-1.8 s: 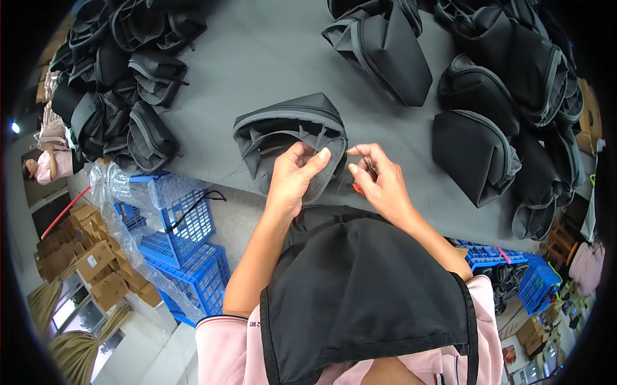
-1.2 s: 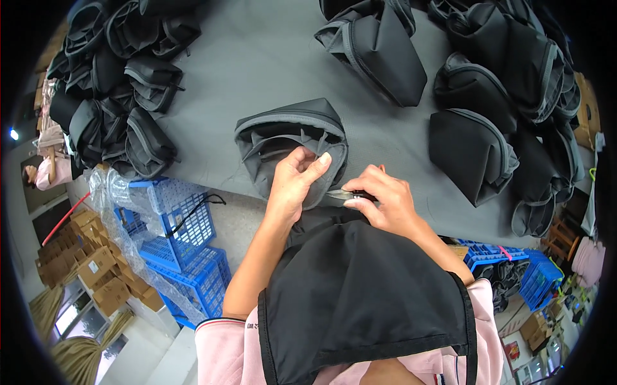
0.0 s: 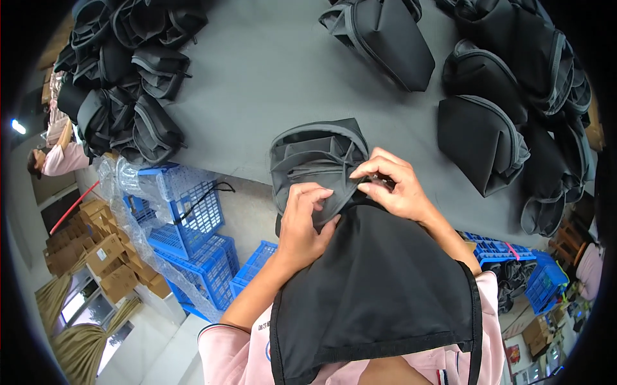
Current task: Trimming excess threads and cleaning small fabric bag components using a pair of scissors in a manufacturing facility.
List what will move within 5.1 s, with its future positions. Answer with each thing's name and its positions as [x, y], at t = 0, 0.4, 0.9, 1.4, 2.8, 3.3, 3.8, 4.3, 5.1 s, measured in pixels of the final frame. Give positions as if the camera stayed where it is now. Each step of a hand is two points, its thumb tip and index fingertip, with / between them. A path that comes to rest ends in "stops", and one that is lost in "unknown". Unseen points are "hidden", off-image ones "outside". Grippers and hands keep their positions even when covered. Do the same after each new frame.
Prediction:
small thread snips with orange cord: [378, 178] [369, 183] [370, 171] [373, 188] [381, 181] [381, 177] [383, 180] [383, 172] [357, 138]
black zip pouch with grey lining: [318, 168] [315, 171] [316, 168] [318, 159] [318, 166] [321, 168] [323, 166] [321, 163] [298, 147]
left hand: [336, 216]/[327, 190] [336, 204]/[332, 186] [334, 204]/[341, 202] [350, 194]/[352, 181] [342, 192]/[350, 183] [345, 196]/[353, 190] [347, 194]/[353, 191] [348, 188]/[356, 182] [333, 143]/[329, 144]
right hand: [363, 186]/[357, 175] [356, 190]/[355, 180] [351, 183]/[352, 172] [375, 196]/[376, 178] [380, 187]/[378, 172] [380, 188]/[373, 173] [383, 190]/[378, 175] [383, 180]/[376, 165] [337, 143]/[348, 133]

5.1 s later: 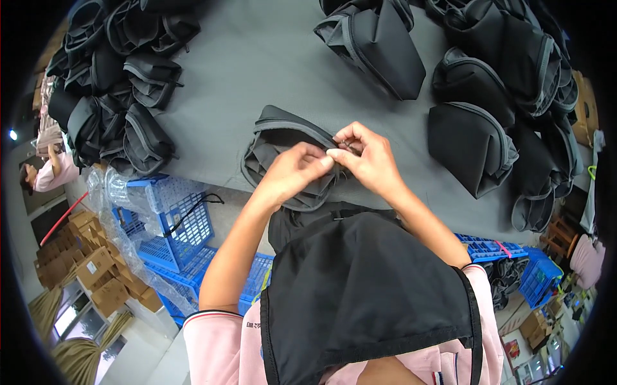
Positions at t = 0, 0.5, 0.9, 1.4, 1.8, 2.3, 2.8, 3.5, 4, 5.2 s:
small thread snips with orange cord: [351, 146] [362, 136] [360, 173] [359, 172] [355, 169] [362, 144] [358, 135] [363, 150] [384, 147] [384, 165]
black zip pouch with grey lining: [292, 157] [294, 160] [294, 161] [294, 161] [295, 161] [299, 149] [296, 146] [298, 139] [297, 146] [321, 169]
left hand: [327, 152]/[322, 153] [342, 144]/[330, 148] [340, 142]/[329, 149] [339, 142]/[326, 149] [338, 141]/[326, 150] [346, 164]/[321, 144] [331, 145]/[322, 140] [331, 131]/[322, 126] [333, 145]/[326, 137] [363, 176]/[352, 171]
right hand: [331, 152]/[341, 142] [353, 143]/[353, 131] [357, 179]/[360, 164] [354, 178]/[358, 164] [355, 173]/[357, 162] [345, 153]/[352, 149] [345, 144]/[345, 139] [365, 159]/[367, 146] [367, 155]/[373, 139] [382, 171]/[387, 153]

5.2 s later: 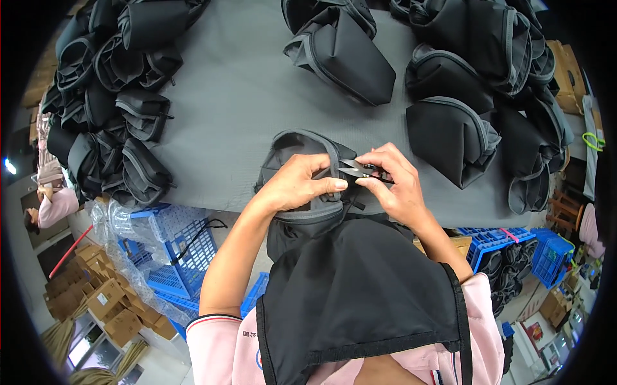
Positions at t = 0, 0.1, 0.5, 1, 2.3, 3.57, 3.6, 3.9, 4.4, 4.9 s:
small thread snips with orange cord: [363, 170] [360, 170] [360, 170] [356, 168] [361, 188] [380, 172] [378, 169] [396, 152] [396, 94] [355, 140]
black zip pouch with grey lining: [308, 183] [308, 183] [308, 183] [306, 182] [310, 184] [160, 133] [139, 132] [90, 159] stops
left hand: [345, 184]/[336, 181] [348, 187]/[335, 185] [347, 186]/[332, 185] [346, 190]/[334, 187] [322, 160]/[324, 158] [130, 142]/[144, 143] [108, 143]/[120, 140] [130, 161]/[112, 175] [136, 186]/[127, 205] [208, 238]/[211, 238]
right hand: [364, 177]/[365, 159] [361, 177]/[360, 159] [365, 174]/[364, 161] [363, 173]/[359, 159] [356, 193]/[359, 179] [365, 180]/[366, 162] [366, 177]/[367, 159] [374, 150]/[369, 146] [368, 97]/[366, 86] [328, 142]/[325, 140]

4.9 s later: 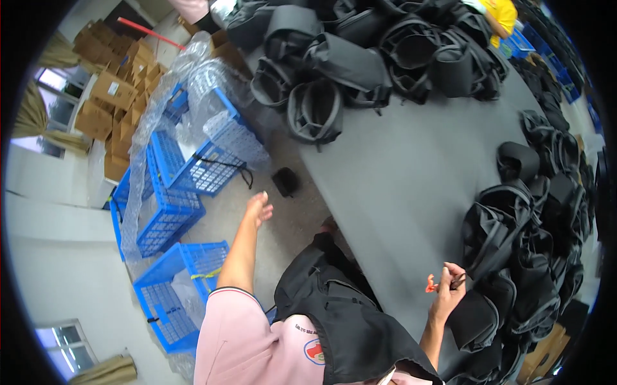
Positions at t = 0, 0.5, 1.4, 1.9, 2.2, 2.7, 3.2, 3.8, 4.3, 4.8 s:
small thread snips with orange cord: [457, 282] [345, 273] [328, 276] [316, 256] hidden hidden hidden [333, 183] [347, 161] [384, 238]
black zip pouch with grey lining: [285, 181] [285, 181] [297, 207] [304, 195] [261, 204] [198, 7] [353, 34] stops
left hand: [263, 194]/[260, 195] [272, 221]/[270, 221] [305, 216]/[296, 219] [308, 201]/[306, 202] [266, 207]/[260, 207] [205, 28]/[203, 23] [319, 41]/[329, 21] [274, 70]/[260, 77] [291, 68]/[269, 69] [260, 89]/[247, 87]
right hand: [445, 268]/[445, 266] [335, 272]/[335, 271] [330, 273]/[329, 275] [310, 256]/[311, 258] [279, 227]/[283, 228] [275, 201]/[281, 199] [289, 209]/[295, 207] [329, 169]/[333, 165] [341, 150]/[350, 146] [383, 222]/[376, 220]

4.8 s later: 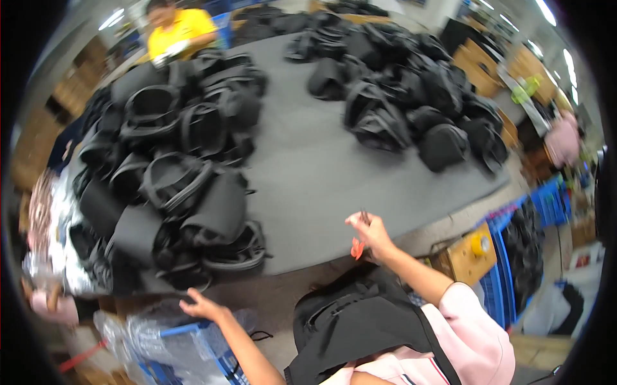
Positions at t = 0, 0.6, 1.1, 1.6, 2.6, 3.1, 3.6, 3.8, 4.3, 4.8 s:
small thread snips with orange cord: [365, 219] hidden hidden [404, 185] [410, 187] [409, 188] [413, 186] [410, 182] [416, 178] [413, 182]
black zip pouch with grey lining: [383, 130] [380, 132] [383, 174] [369, 184] [367, 189] [367, 190] [369, 187] stops
left hand: [189, 291]/[181, 302] [375, 179]/[362, 163] [391, 202]/[386, 187] [395, 197]/[386, 193] [394, 192]/[384, 198] [394, 196]/[384, 203] [400, 191]/[386, 198] [408, 193]/[389, 197] [400, 187]/[388, 189] [401, 190]/[389, 192]
right hand: [353, 218]/[348, 224] [400, 132]/[399, 120] [387, 147]/[379, 143] [397, 189]/[395, 192] [412, 189]/[408, 185] [412, 190]/[407, 186] [407, 191]/[406, 192] [404, 188]/[403, 190] [414, 180]/[412, 175] [413, 185]/[408, 181]

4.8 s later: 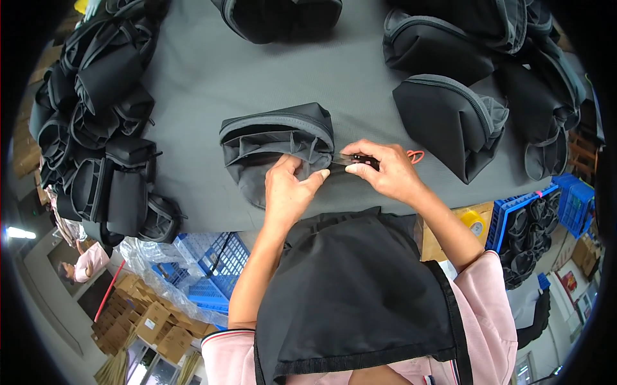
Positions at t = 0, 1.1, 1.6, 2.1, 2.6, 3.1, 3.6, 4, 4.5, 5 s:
small thread snips with orange cord: [355, 160] [345, 159] [351, 172] [350, 177] [337, 181] [362, 162] [348, 187] [354, 184] [360, 194] [339, 197]
black zip pouch with grey lining: [277, 151] [276, 147] [277, 143] [280, 145] [282, 164] [285, 177] [287, 176] [288, 176] [285, 192] [287, 191]
left hand: [324, 174]/[305, 169] [322, 166]/[308, 169] [316, 146]/[318, 153] [320, 149]/[320, 150] [313, 197]/[293, 187] [330, 205]/[330, 190] [333, 201]/[332, 187] [332, 203]/[331, 190] [300, 197]/[312, 191] [298, 208]/[312, 193]
right hand: [350, 168]/[349, 153] [350, 164]/[348, 149] [347, 179]/[349, 164] [343, 184]/[346, 166] [329, 179]/[322, 172] [343, 177]/[345, 162] [356, 192]/[351, 179] [354, 192]/[351, 178] [350, 202]/[346, 187] [335, 205]/[334, 190]

